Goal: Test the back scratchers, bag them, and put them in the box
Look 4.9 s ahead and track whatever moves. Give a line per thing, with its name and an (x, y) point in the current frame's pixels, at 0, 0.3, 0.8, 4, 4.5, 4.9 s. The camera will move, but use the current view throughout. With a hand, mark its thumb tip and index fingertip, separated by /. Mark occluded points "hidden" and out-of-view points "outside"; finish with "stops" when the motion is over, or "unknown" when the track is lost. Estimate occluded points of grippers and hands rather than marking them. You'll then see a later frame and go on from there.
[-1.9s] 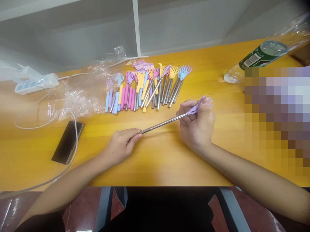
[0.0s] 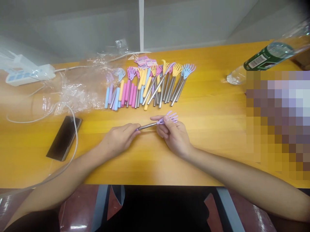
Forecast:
purple telescopic back scratcher: (149, 126) (149, 125) (151, 122) (202, 97) (193, 97) (180, 103)
left hand: (138, 133)/(140, 128) (138, 132)/(141, 128) (138, 131)/(140, 127) (119, 119)/(123, 115) (125, 121)/(127, 118) (127, 123)/(130, 120)
right hand: (164, 115)/(151, 120) (165, 114)/(153, 118) (172, 106)/(162, 113) unknown

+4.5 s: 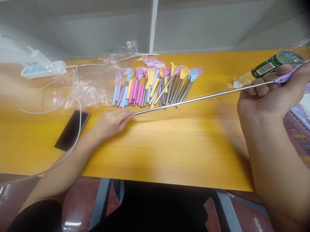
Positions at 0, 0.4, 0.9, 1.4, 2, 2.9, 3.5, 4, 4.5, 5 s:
purple telescopic back scratcher: (201, 99) (187, 104) (184, 105) (175, 109) (169, 117) (167, 125) (154, 126) stops
left hand: (131, 118)/(133, 116) (134, 120)/(136, 118) (133, 119)/(135, 117) (136, 122)/(137, 120) (141, 127)/(143, 125) (145, 133)/(145, 132) (144, 131)/(144, 128) (144, 131)/(145, 127) (142, 128)/(140, 126) (145, 130)/(143, 126)

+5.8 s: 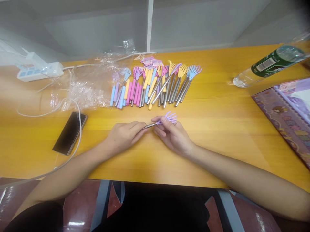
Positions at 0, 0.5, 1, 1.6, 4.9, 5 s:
purple telescopic back scratcher: (151, 125) (155, 122) (157, 114) (178, 103) (200, 100) (193, 102)
left hand: (145, 130)/(145, 127) (142, 129)/(143, 126) (138, 123)/(137, 121) (133, 118)/(132, 117) (131, 121)/(131, 121) (132, 122)/(132, 122)
right hand: (162, 117)/(153, 122) (174, 107)/(163, 115) (185, 95)/(175, 104) (237, 76)/(228, 76) unknown

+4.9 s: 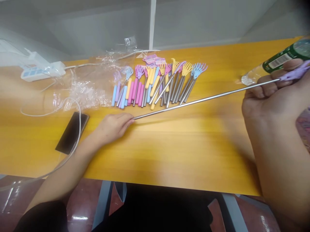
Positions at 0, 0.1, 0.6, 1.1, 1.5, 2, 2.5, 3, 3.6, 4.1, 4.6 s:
purple telescopic back scratcher: (206, 99) (198, 101) (189, 108) (190, 110) (173, 121) (172, 124) (169, 126) (170, 128) (158, 135) (161, 122) (162, 122)
left hand: (132, 122)/(132, 121) (134, 123)/(134, 122) (140, 128)/(138, 130) (139, 128)/(139, 129) (145, 135)/(144, 134) (148, 138)/(147, 138) (147, 138)/(146, 138) (149, 140)/(147, 140) (151, 142)/(150, 141) (146, 133)/(147, 131) (145, 132)/(150, 129)

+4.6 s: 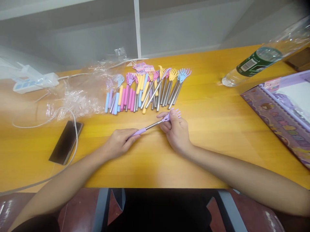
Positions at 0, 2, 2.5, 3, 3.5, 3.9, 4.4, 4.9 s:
purple telescopic back scratcher: (153, 125) (162, 120) (166, 128) (167, 134) (175, 122) (174, 122) (190, 134) (187, 139)
small clear plastic bag: hidden (87, 96) (108, 109) (144, 127) (150, 120) (155, 120) (148, 121) (145, 118)
left hand: (138, 136)/(143, 132) (71, 98)/(74, 86) (125, 129)/(130, 126) (152, 154)/(158, 158) (140, 126)/(133, 122) (148, 134)/(148, 125) (147, 126)/(146, 125) (146, 126)/(144, 116)
right hand: (172, 109)/(158, 118) (172, 108)/(159, 119) (174, 107)/(163, 123) (151, 125)/(152, 116) (161, 112)/(166, 111) (164, 109)/(167, 112) (190, 128)/(184, 143) (187, 135)/(181, 146)

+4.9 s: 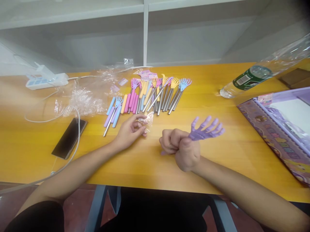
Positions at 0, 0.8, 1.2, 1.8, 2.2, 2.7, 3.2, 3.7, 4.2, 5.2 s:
purple telescopic back scratcher: (183, 140) (157, 154) (157, 152) (156, 149) (154, 148) (148, 135) (149, 135) (146, 136) (149, 136) (150, 134)
small clear plastic bag: (147, 121) (148, 121) (149, 122) (149, 120) (143, 120) (134, 112) (134, 112) (132, 115) (133, 115) (138, 114)
left hand: (147, 128)/(146, 119) (145, 130)/(145, 118) (148, 133)/(146, 111) (145, 127)/(144, 112) (143, 123)/(139, 112) (130, 112)/(128, 104) (132, 113)/(127, 105) (129, 111)/(126, 114) (130, 112)/(127, 116) (143, 124)/(134, 120)
right hand: (183, 136)/(178, 148) (148, 135)/(155, 149) (150, 135)/(157, 147) (149, 139)/(154, 147) (147, 133)/(147, 142) (147, 138)/(144, 144) (147, 139)/(144, 142) (146, 141)/(142, 145) (147, 140)/(143, 143) (148, 136)/(143, 139)

